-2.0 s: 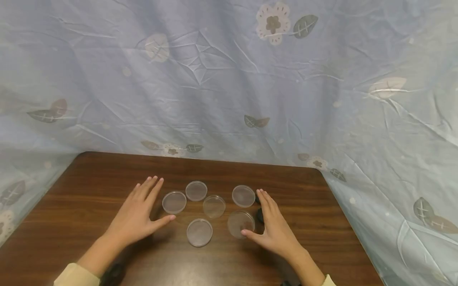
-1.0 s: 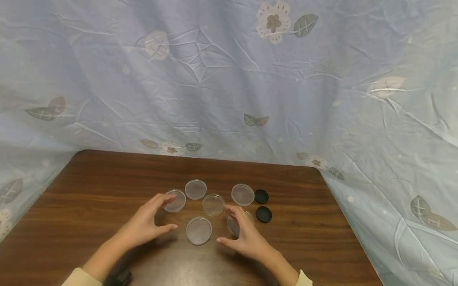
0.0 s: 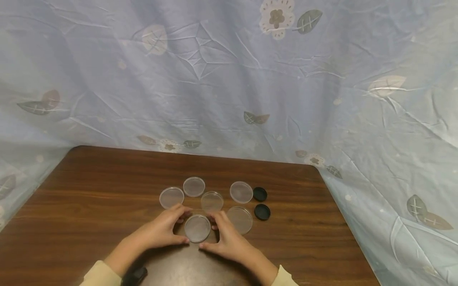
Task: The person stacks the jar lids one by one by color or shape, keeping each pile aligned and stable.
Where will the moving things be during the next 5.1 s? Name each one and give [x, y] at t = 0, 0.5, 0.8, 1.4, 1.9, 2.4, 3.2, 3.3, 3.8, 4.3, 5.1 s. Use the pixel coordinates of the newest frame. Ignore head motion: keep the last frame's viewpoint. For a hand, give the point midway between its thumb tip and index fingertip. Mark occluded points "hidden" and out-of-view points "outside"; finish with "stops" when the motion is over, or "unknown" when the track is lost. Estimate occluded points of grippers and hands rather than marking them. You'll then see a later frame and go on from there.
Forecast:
clear round plastic lid: [198, 228] [197, 229] [197, 229] [198, 229] [197, 229] [195, 231] [175, 236] [172, 237] [162, 246] [158, 252] [157, 254]
left hand: [191, 226] [194, 227] [195, 227] [195, 230] [195, 231] [192, 232] [173, 236] [171, 239] [162, 246] [156, 253] [155, 255]
right hand: [202, 229] [201, 229] [201, 229] [201, 229] [200, 229] [198, 231] [178, 237] [175, 238] [166, 247] [162, 252] [162, 255]

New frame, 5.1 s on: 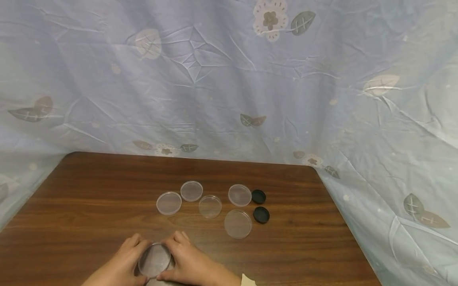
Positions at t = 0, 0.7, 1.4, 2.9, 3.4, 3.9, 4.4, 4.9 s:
left hand: [152, 260] [151, 261] [153, 261] [158, 210] [163, 205] [167, 202] [168, 202] [169, 205]
right hand: [159, 260] [159, 261] [160, 260] [178, 214] [176, 210] stops

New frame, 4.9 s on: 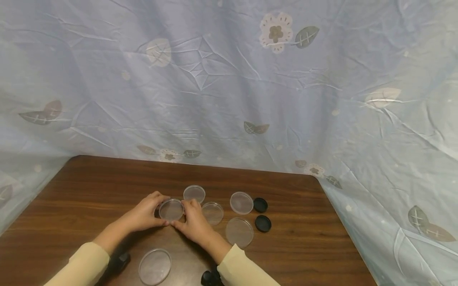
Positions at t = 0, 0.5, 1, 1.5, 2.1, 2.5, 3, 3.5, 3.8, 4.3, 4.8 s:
clear round plastic lid: [171, 211] [170, 212] [168, 215] [165, 229] [158, 250] [155, 259] [154, 264] stops
left hand: [171, 210] [170, 213] [168, 215] [166, 230] [162, 249] [160, 257] [158, 261] [156, 262] stops
right hand: [177, 212] [175, 214] [174, 217] [171, 229] [165, 249] [162, 258] [160, 263] stops

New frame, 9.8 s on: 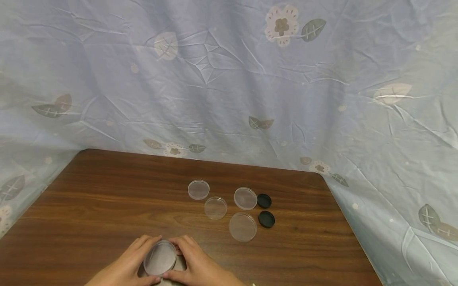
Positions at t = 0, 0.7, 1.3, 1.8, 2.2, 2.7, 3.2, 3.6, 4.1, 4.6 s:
left hand: [163, 256] [163, 256] [163, 256] [163, 256] [164, 256] [164, 256] [164, 256] [164, 257] [163, 254] [154, 217]
right hand: [165, 257] [164, 257] [164, 259] [164, 259] [164, 258] [164, 258] [165, 257] [166, 258] [168, 255] [196, 217]

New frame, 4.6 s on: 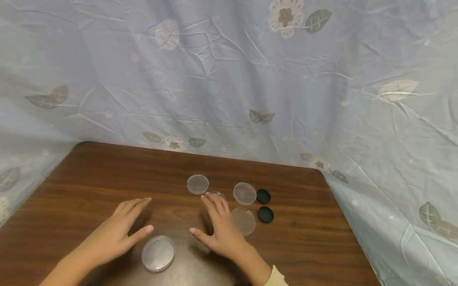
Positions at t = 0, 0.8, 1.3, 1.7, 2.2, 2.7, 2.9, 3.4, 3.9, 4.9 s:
clear round plastic lid: [198, 184] [198, 184] [198, 184] [197, 185] [198, 184] [198, 184] [197, 183] [195, 184] [186, 196] [169, 229]
left hand: [153, 212] [180, 182] [192, 183] [197, 183] [198, 184] [198, 186] [197, 185] [194, 184] [185, 195] [170, 227]
right hand: [195, 212] [211, 186] [206, 184] [202, 184] [200, 186] [199, 186] [198, 186] [196, 185] [190, 195] [174, 229]

